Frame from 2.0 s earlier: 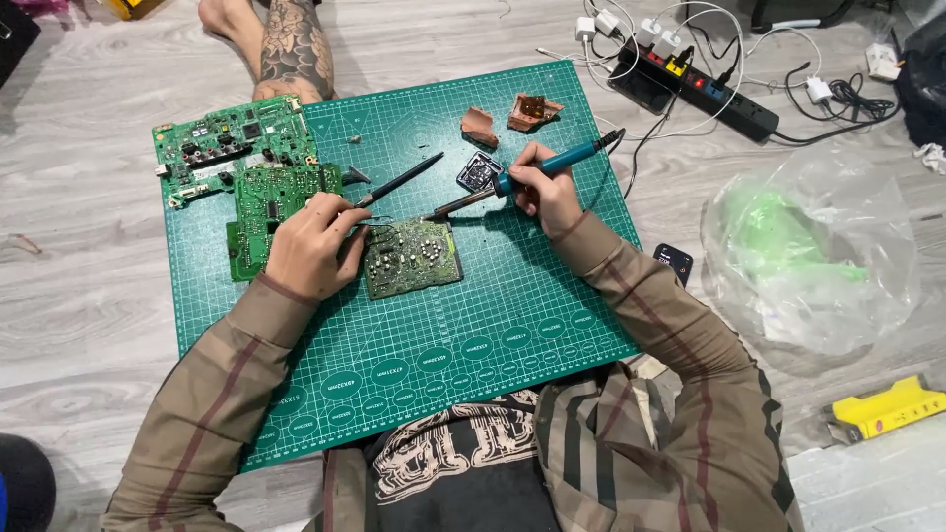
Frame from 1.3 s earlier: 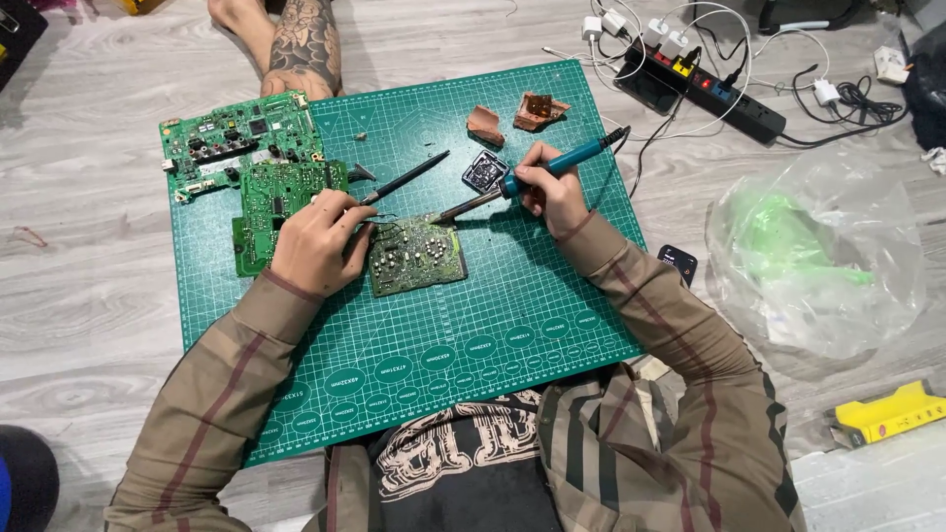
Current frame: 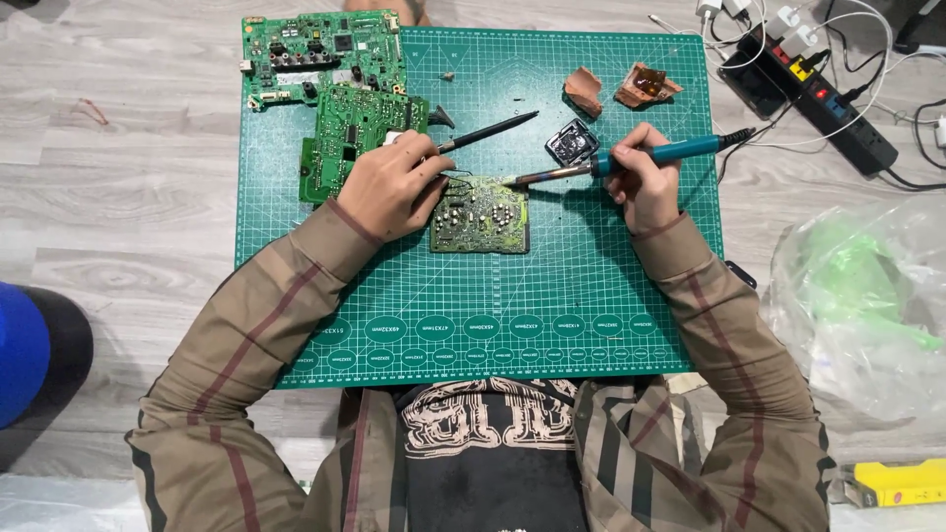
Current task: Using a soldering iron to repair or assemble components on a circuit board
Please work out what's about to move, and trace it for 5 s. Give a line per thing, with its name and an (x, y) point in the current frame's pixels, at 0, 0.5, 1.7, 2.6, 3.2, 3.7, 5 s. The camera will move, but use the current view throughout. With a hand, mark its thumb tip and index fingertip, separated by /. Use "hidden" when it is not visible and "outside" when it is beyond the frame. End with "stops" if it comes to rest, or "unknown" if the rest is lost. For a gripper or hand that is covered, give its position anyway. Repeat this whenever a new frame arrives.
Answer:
teal soldering iron: (618, 163) (621, 171) (624, 170) (599, 181) (599, 182) (601, 204) (597, 208)
thin solder wire: (457, 173) (461, 181) (460, 208) stops
left hand: (447, 171)/(446, 166) (452, 181)/(451, 174) (457, 205)/(454, 197) stops
right hand: (622, 145)/(620, 155) (626, 151)/(627, 163) (624, 128)/(633, 156) (594, 151)/(600, 173) (596, 150)/(603, 173) (599, 176)/(605, 199) (601, 180)/(609, 205)

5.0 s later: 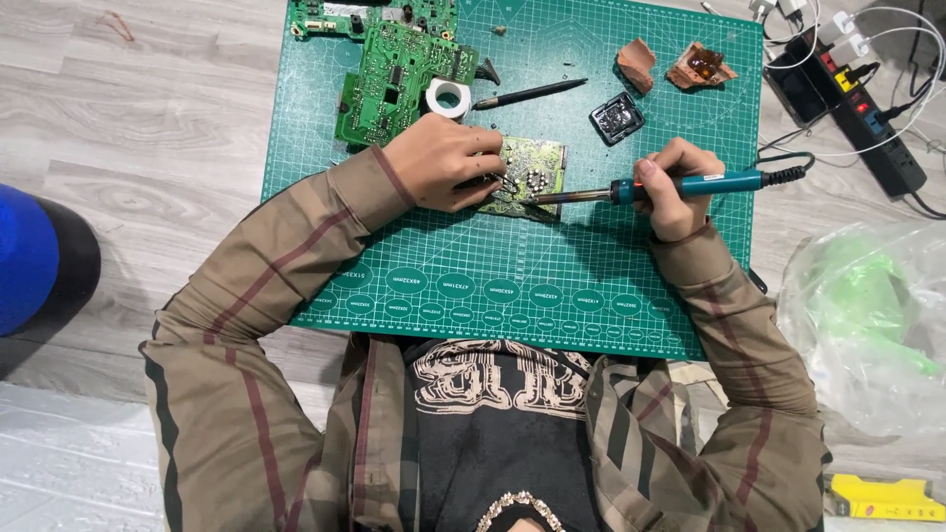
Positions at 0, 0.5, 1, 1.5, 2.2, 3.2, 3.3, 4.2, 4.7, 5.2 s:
teal soldering iron: (639, 191) (637, 188) (648, 184) (656, 181) (645, 190) (647, 191) (648, 192) (666, 184) stops
right hand: (648, 161)/(650, 189) (645, 161)/(648, 188) (661, 154)/(661, 182) (669, 152)/(678, 173) (657, 160)/(659, 188) (658, 159)/(663, 187) (657, 161)/(661, 189) (677, 150)/(683, 180) stops

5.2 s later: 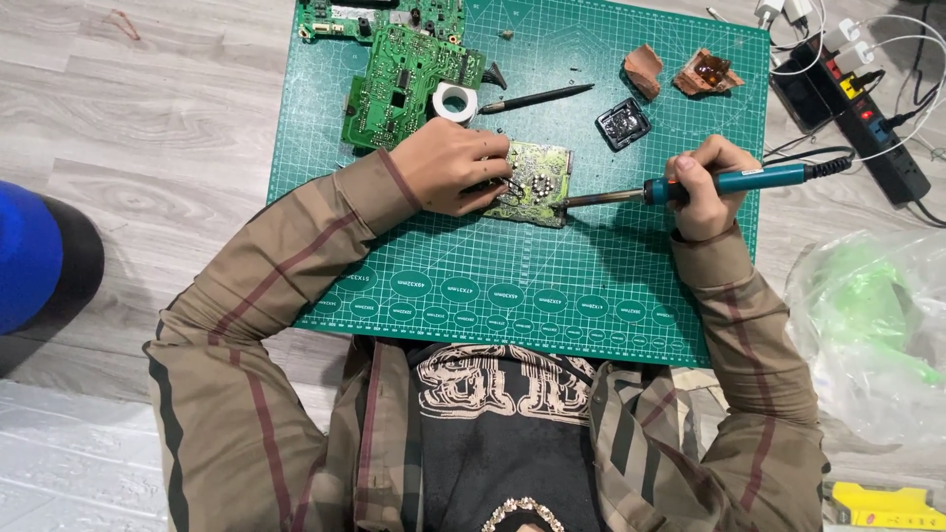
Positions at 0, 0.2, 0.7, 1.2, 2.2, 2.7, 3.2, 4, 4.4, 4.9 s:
teal soldering iron: (671, 189) (672, 191) (685, 184) (666, 167) (654, 160) stops
thin solder wire: (507, 180) (507, 181) (508, 178) (508, 152) (509, 146) stops
left hand: (503, 178)/(504, 170) (503, 179)/(505, 170) (500, 174)/(503, 167) (506, 148)/(498, 143) stops
right hand: (684, 157)/(686, 186) (685, 157)/(689, 186) (701, 155)/(713, 175) (681, 132)/(677, 156) (665, 129)/(661, 153) stops

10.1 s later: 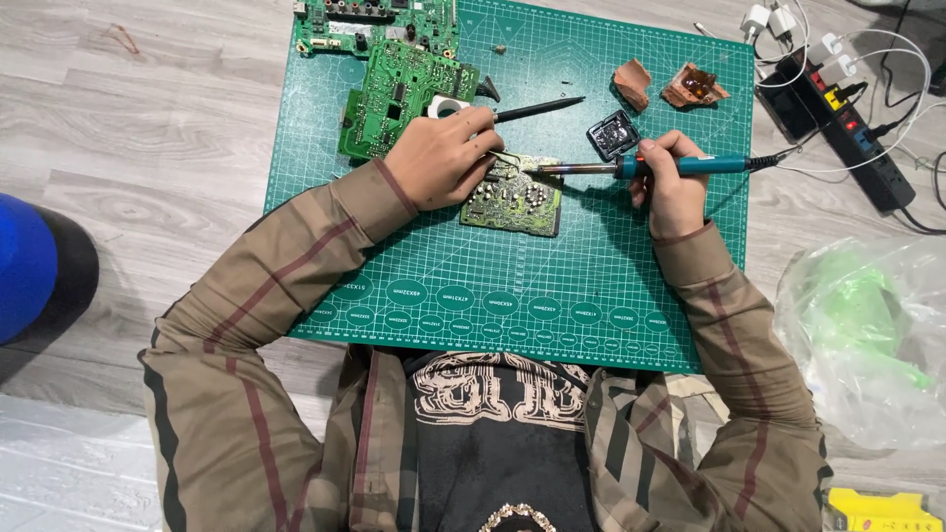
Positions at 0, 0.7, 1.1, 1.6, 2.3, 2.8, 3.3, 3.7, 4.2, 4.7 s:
right hand: (649, 140)/(646, 161) (673, 136)/(668, 159) stops

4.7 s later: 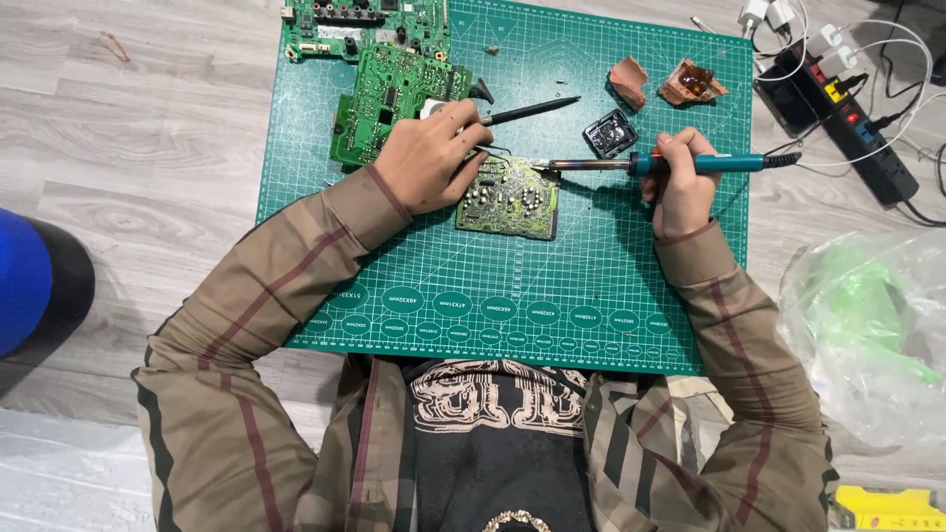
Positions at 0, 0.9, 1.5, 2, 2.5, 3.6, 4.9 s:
teal soldering iron: (655, 164) (657, 161) (650, 162) (631, 169) stops
right hand: (667, 134)/(664, 158) (667, 131)/(664, 156) (662, 135)/(656, 156) (645, 137)/(638, 157) (635, 145)/(628, 160) stops

